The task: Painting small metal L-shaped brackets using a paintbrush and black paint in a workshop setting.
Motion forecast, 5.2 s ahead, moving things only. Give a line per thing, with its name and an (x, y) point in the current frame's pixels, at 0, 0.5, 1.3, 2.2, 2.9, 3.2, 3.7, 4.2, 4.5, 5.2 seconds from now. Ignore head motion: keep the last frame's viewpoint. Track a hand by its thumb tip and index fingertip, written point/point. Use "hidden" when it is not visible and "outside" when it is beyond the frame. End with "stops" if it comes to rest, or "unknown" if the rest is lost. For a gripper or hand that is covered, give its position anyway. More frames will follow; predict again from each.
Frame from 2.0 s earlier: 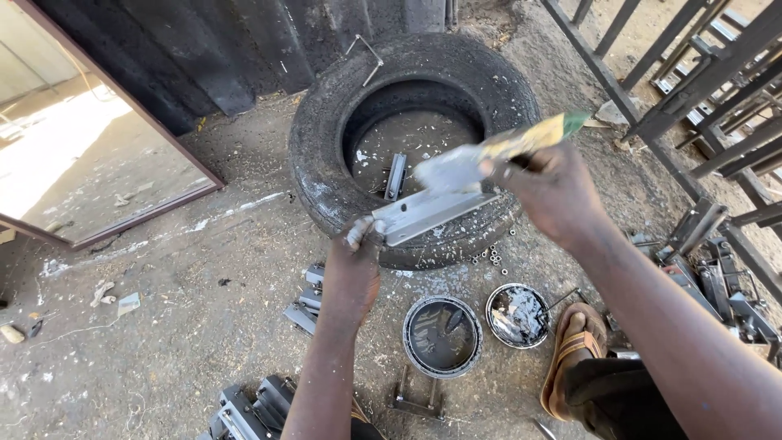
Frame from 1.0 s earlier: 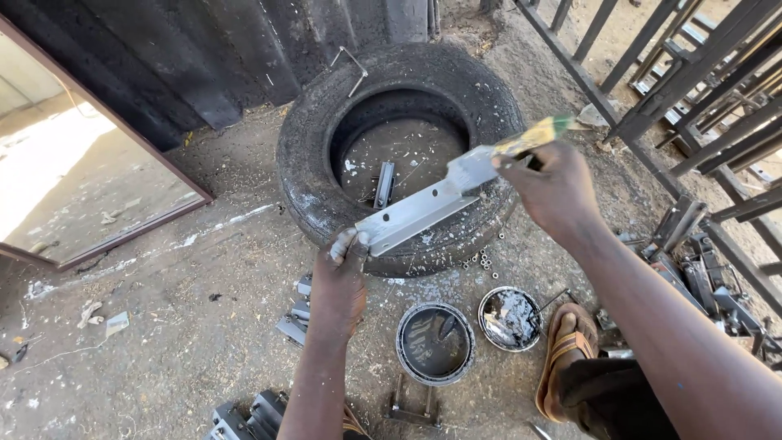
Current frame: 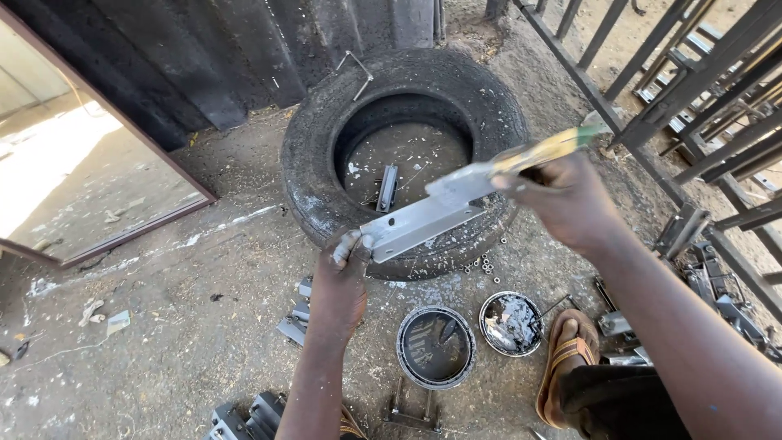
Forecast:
paintbrush with yellow and green handle: (507, 165) (524, 154) (486, 178) (461, 210) (469, 203) (491, 176) (595, 114) (476, 196) (470, 214) (464, 226)
grey metal L-shaped bracket: (419, 225) (424, 222) (423, 226) (436, 247) (435, 263) (411, 250) (444, 253) (409, 253) (408, 233) (422, 250)
left hand: (367, 242)/(377, 236) (368, 248)/(381, 245) (370, 244)/(381, 240) (376, 258)/(380, 249) (393, 263)/(398, 268) (380, 266)/(395, 252) (392, 294)/(401, 274) (375, 265)/(383, 269) (372, 258)/(377, 257) (372, 289)/(391, 277)
right hand: (516, 182)/(512, 185) (512, 174)/(511, 188) (488, 197)/(492, 190) (465, 228)/(457, 225) (458, 213)/(463, 218) (477, 196)/(483, 200) (567, 130)/(569, 129) (472, 210)/(473, 216) (456, 219)/(452, 225) (461, 228)/(471, 234)

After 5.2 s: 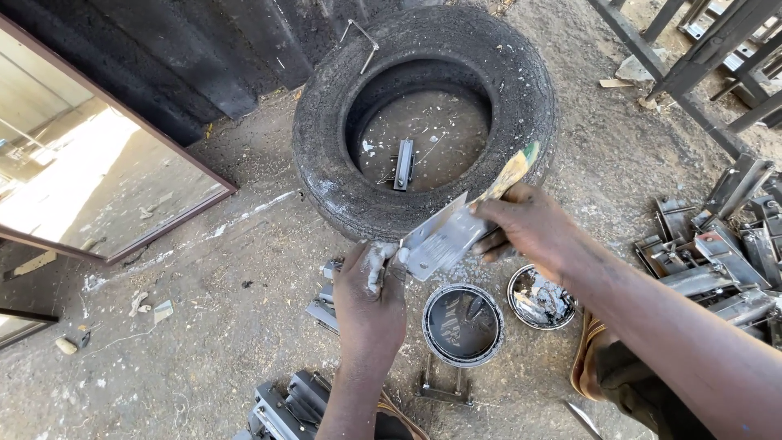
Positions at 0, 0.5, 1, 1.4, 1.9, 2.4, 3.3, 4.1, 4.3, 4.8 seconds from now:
paintbrush with yellow and green handle: (479, 205) (519, 169) (508, 212) (436, 404) (430, 389) (427, 376) (517, 233) (496, 244) (491, 249) (448, 259)
grey metal L-shaped bracket: (434, 235) (426, 237) (386, 244) (350, 283) (314, 294) (335, 296) (422, 325) (414, 333) (420, 333) (400, 299)
U-shaped two-bolt metal clamp: (445, 383) (445, 383) (445, 383) (445, 383) (435, 373) (421, 399) (480, 269) (464, 280) (465, 284) (415, 301)
left hand: (384, 280)/(403, 266) (381, 258)/(383, 244) (343, 255)/(347, 248) (316, 287)/(322, 269) (284, 308)/(289, 297) (302, 295)/(297, 272) (369, 297)/(380, 292) (366, 303)/(361, 271) (370, 299)/(362, 267) (357, 292)/(365, 286)
right hand: (475, 208)/(487, 213) (505, 182)/(510, 196) (498, 237)/(511, 234) (438, 428)/(430, 395) (447, 387)/(435, 358) (428, 394)/(423, 370) (478, 236)/(482, 243) (473, 254)/(468, 261) (468, 256)/(462, 265) (425, 281)/(433, 283)

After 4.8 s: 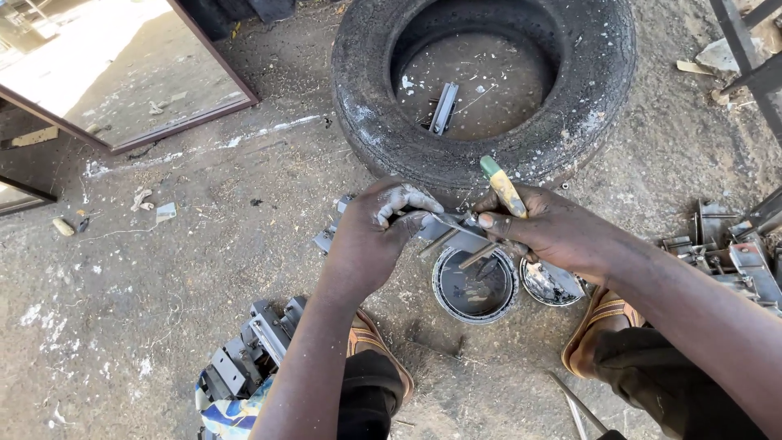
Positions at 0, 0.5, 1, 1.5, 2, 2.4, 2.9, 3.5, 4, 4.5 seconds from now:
paintbrush with yellow and green handle: (513, 204) (525, 209) (504, 227) (509, 221) (545, 200) (552, 213) (539, 220) (497, 258) (482, 266) (472, 270)
grey metal L-shaped bracket: (455, 235) (461, 252) (470, 269) (478, 276) (489, 238) (490, 234) (485, 250) (403, 232) (393, 219) (391, 220)
U-shaped two-bolt metal clamp: (464, 242) (463, 256) (474, 284) (473, 289) (485, 242) (485, 233) (481, 245) (402, 231) (396, 221) (391, 222)
left hand: (410, 218)/(419, 213) (431, 212)/(437, 206) (446, 226)/(452, 220) (448, 220)/(452, 210) (472, 298)/(440, 229) (476, 289)/(444, 198) (487, 289)/(465, 194) (418, 264)/(396, 214) (409, 257)/(385, 199) (405, 257)/(383, 192)
right hand: (484, 222)/(486, 228) (490, 237)/(493, 212) (485, 261)/(496, 255) (474, 260)/(490, 261) (513, 221)/(525, 220) (504, 211)/(511, 216) (491, 220)/(498, 229) (479, 238)/(468, 265) (481, 275)/(478, 268) (468, 277)/(467, 265)

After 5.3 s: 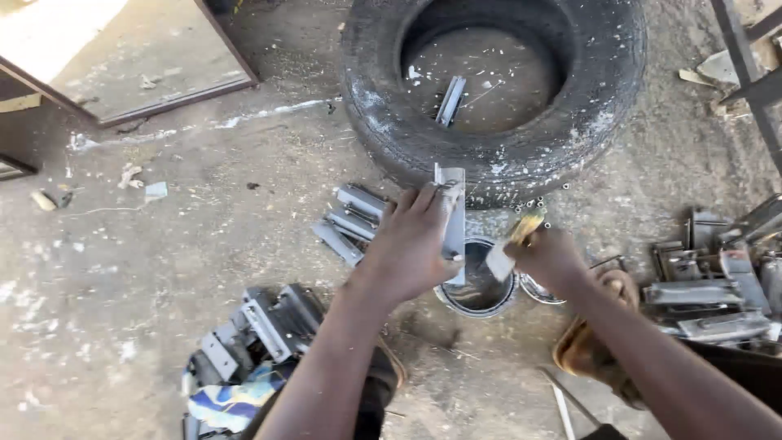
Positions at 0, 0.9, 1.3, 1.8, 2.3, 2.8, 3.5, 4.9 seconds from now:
paintbrush with yellow and green handle: (514, 243) (593, 137) (584, 143) (619, 119) (632, 106) (625, 118) (654, 91) (526, 152)
grey metal L-shaped bracket: (453, 225) (506, 233) (501, 234) (502, 227) (517, 240) (502, 241) (458, 207) (391, 158)
U-shaped two-bolt metal clamp: (451, 224) (495, 255) (491, 257) (495, 251) (511, 268) (500, 255) (461, 181) (406, 140)
left hand: (440, 261)/(440, 213) (483, 300)/(493, 240) (483, 302)/(494, 238) (485, 298)/(490, 240) (496, 315)/(500, 259) (494, 304)/(486, 240) (431, 189)/(443, 164) (338, 178)/(383, 181)
right hand: (510, 248)/(522, 260) (579, 159)/(567, 164) (575, 163)/(556, 154) (601, 144)/(585, 146) (606, 120)/(591, 125) (605, 140)/(592, 141) (633, 103)/(623, 74) (521, 149)/(507, 152)

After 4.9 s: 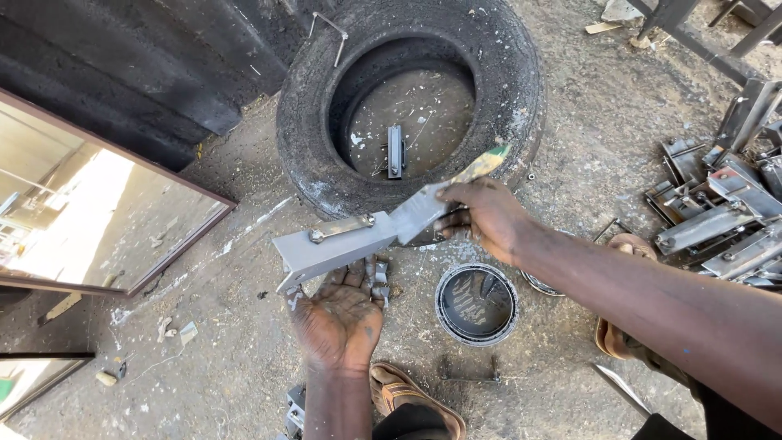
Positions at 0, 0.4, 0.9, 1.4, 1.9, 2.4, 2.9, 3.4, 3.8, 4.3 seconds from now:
paintbrush with yellow and green handle: (448, 192) (449, 186) (452, 188) (450, 190) (419, 190) (450, 190) (439, 217) (444, 247) (444, 294) (442, 290)
grey metal L-shaped bracket: (335, 249) (330, 248) (343, 238) (350, 238) (354, 232) (362, 235) (387, 243) (390, 237) (382, 239) (384, 235)
U-shaped two-bolt metal clamp: (341, 229) (336, 226) (346, 218) (359, 217) (361, 211) (357, 251) (371, 258) (376, 259) (373, 268) (379, 267)
left hand: (297, 285)/(333, 274) (290, 285)/(325, 259) (295, 271)/(334, 254) (305, 262)/(346, 247) (317, 255)/(353, 244) (317, 249)/(351, 246) (343, 249)/(363, 272) (349, 244)/(373, 267) (336, 249)/(373, 254) (338, 250)/(374, 266)
right hand: (441, 192)/(433, 198) (443, 191)/(436, 196) (441, 197)/(439, 199) (445, 192)/(442, 196) (409, 217)/(397, 204) (429, 237)/(413, 225) (424, 229)/(414, 224) (433, 259)/(420, 246) (440, 282)/(419, 282) (441, 275)/(419, 275)

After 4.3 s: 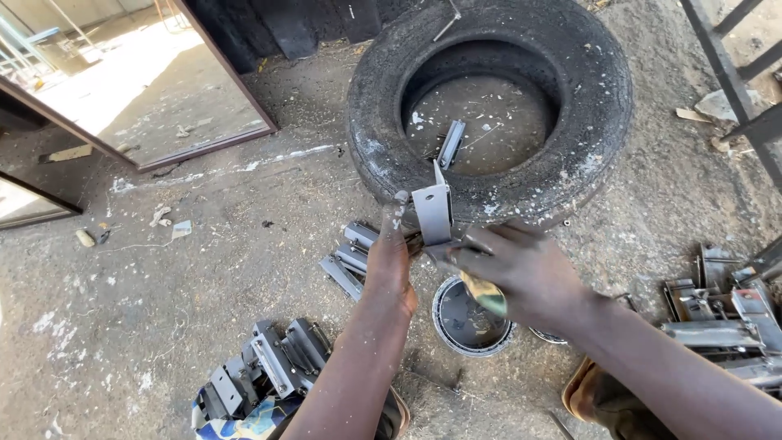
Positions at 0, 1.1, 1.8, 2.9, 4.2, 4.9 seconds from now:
paintbrush with yellow and green handle: (472, 281) (468, 299) (468, 301) (522, 227) (497, 205) (497, 204)
grey metal L-shaped bracket: (433, 210) (409, 209) (399, 206) (366, 269) stops
U-shaped two-bolt metal clamp: (413, 238) (421, 209) (410, 201) (364, 271) (364, 271) hidden
left hand: (392, 205)/(405, 237) (363, 194)/(408, 216) (342, 198)/(385, 221) (228, 207)/(245, 211) (271, 194)/(261, 224) (349, 230)/(340, 232)
right hand: (476, 268)/(457, 259) (460, 277)/(458, 277) (464, 295)/(468, 290) (502, 248)/(500, 232) (487, 194)/(509, 182) (413, 237)/(412, 239)

